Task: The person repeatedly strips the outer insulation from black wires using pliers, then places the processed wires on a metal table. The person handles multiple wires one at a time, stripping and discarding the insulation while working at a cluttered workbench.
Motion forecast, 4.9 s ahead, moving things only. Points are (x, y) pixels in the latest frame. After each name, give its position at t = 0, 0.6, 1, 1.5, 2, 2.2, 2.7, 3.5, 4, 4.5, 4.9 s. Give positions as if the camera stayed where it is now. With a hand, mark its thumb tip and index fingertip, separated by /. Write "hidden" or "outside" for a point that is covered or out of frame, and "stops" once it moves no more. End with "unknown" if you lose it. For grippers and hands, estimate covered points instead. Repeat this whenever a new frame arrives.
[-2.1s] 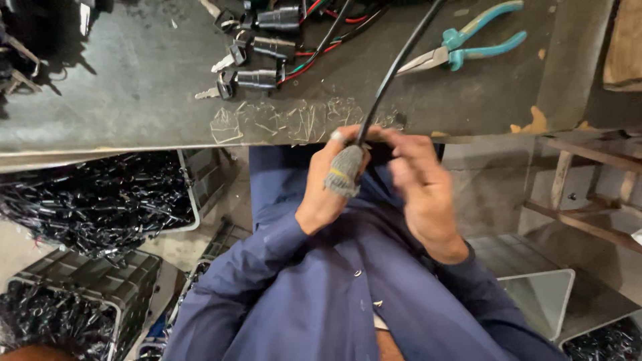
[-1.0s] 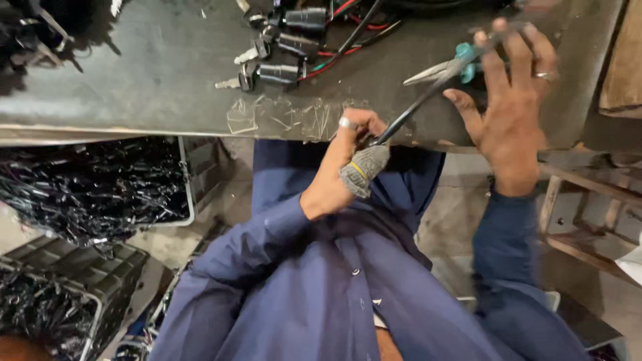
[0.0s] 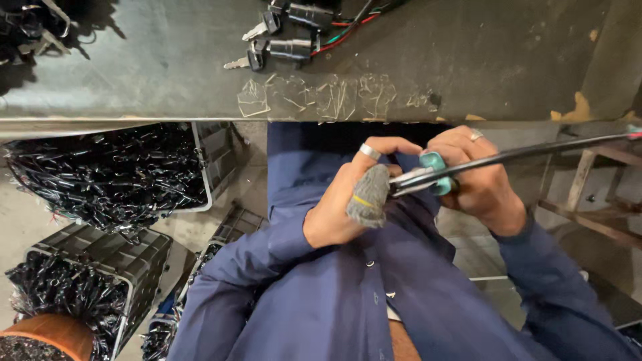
teal-handled needle-nose pliers: (434, 172) (414, 161) (408, 167) (399, 166) (392, 162) (392, 166) (384, 180) (371, 159) (456, 67) (514, 10) (514, 10)
key switch with black cable: (461, 167) (399, 104) (402, 108) (392, 100) (399, 99) (399, 101) (402, 112) (374, 83) outside stops
key switch with black cable: (343, 34) (343, 34) (343, 34) (343, 34) (343, 34) (343, 34) (343, 34) (343, 34) (376, 15) (422, 117) (490, 160)
left hand: (394, 189)/(406, 153) (377, 164)/(371, 146) (371, 168)/(367, 151) (355, 165)/(355, 136) (343, 150)/(341, 132) (340, 162)/(340, 127) (346, 178)/(350, 143) (322, 176)/(325, 119) (269, 89)/(288, 22) (374, 165)/(394, 159) (421, 209)/(443, 181)
right hand: (423, 176)/(423, 153) (428, 180)/(417, 146) (422, 185)/(409, 153) (399, 179)/(397, 158) (396, 173)/(398, 160) (389, 181)/(393, 160) (381, 185)/(376, 161) (376, 174)/(373, 152) (450, 107)/(467, 66) (518, 1)/(441, 11) outside/(597, 149)

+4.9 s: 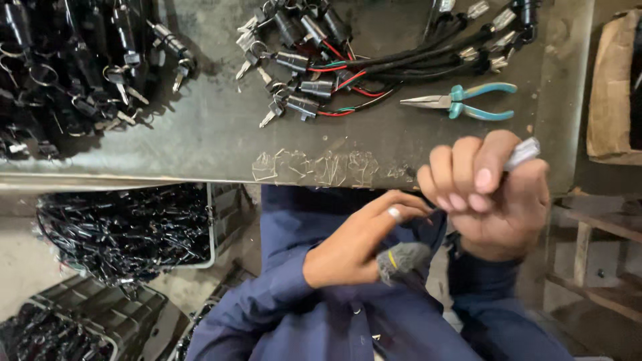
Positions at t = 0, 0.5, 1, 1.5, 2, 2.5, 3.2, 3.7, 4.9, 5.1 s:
teal-handled needle-nose pliers: (457, 101) (457, 101) (457, 101) (457, 101) (457, 101) (457, 101) (458, 101) (406, 217) stops
key switch with black cable: (446, 206) (445, 188) (457, 187) (451, 206) (405, 155) (419, 169) (422, 159) (421, 165) (398, 166) (400, 167)
left hand: (400, 246)/(414, 222) (389, 231)/(397, 217) (380, 219)/(394, 194) (379, 233)/(394, 203) (374, 192)/(372, 172) (389, 207)/(386, 180) (386, 209)/(376, 186) (379, 195)/(371, 182) (373, 214)/(369, 200) (367, 218)/(366, 202)
right hand: (551, 173)/(497, 192) (546, 160)/(520, 162) (417, 213)/(414, 200) (396, 219)/(398, 211) (401, 205)/(388, 181) (387, 222)/(385, 198) (454, 133)/(474, 100) (401, 245)/(404, 214) (421, 235)/(408, 204) (419, 234)/(406, 206)

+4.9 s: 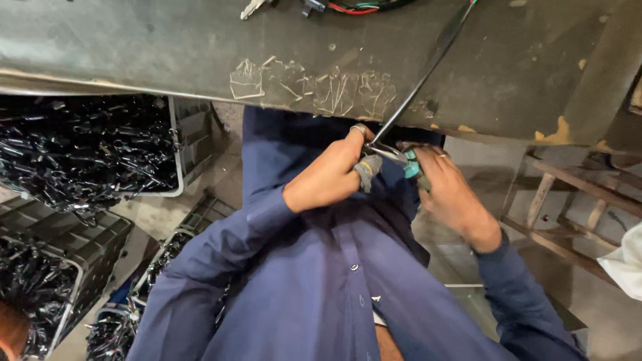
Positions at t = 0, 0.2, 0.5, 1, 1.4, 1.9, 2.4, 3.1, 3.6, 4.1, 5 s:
teal-handled needle-nose pliers: (411, 163) (406, 166) (396, 171) (403, 157) (386, 173) (393, 183) (387, 174) (448, 95) (551, 8) stops
key switch with black cable: (406, 103) (409, 104) (407, 100) (411, 95) (409, 107) (420, 139) (407, 106) outside hidden hidden hidden
key switch with black cable: hidden hidden hidden hidden hidden hidden hidden hidden (469, 139) (508, 177) (482, 160)
left hand: (375, 162)/(371, 144) (366, 166)/(366, 145) (356, 166)/(355, 137) (350, 146)/(352, 121) (338, 154)/(341, 122) (372, 195)/(390, 163) (341, 180)/(347, 124) outside (396, 175)/(422, 155) (419, 194)/(436, 176) (395, 179)/(403, 147)
right hand: (421, 187)/(413, 152) (417, 185)/(409, 153) (403, 185)/(401, 156) (403, 171)/(405, 149) (388, 190)/(386, 160) (370, 184)/(372, 162) (386, 186)/(387, 162) (463, 106)/(476, 71) outside/(636, 63) outside (412, 166)/(424, 152)

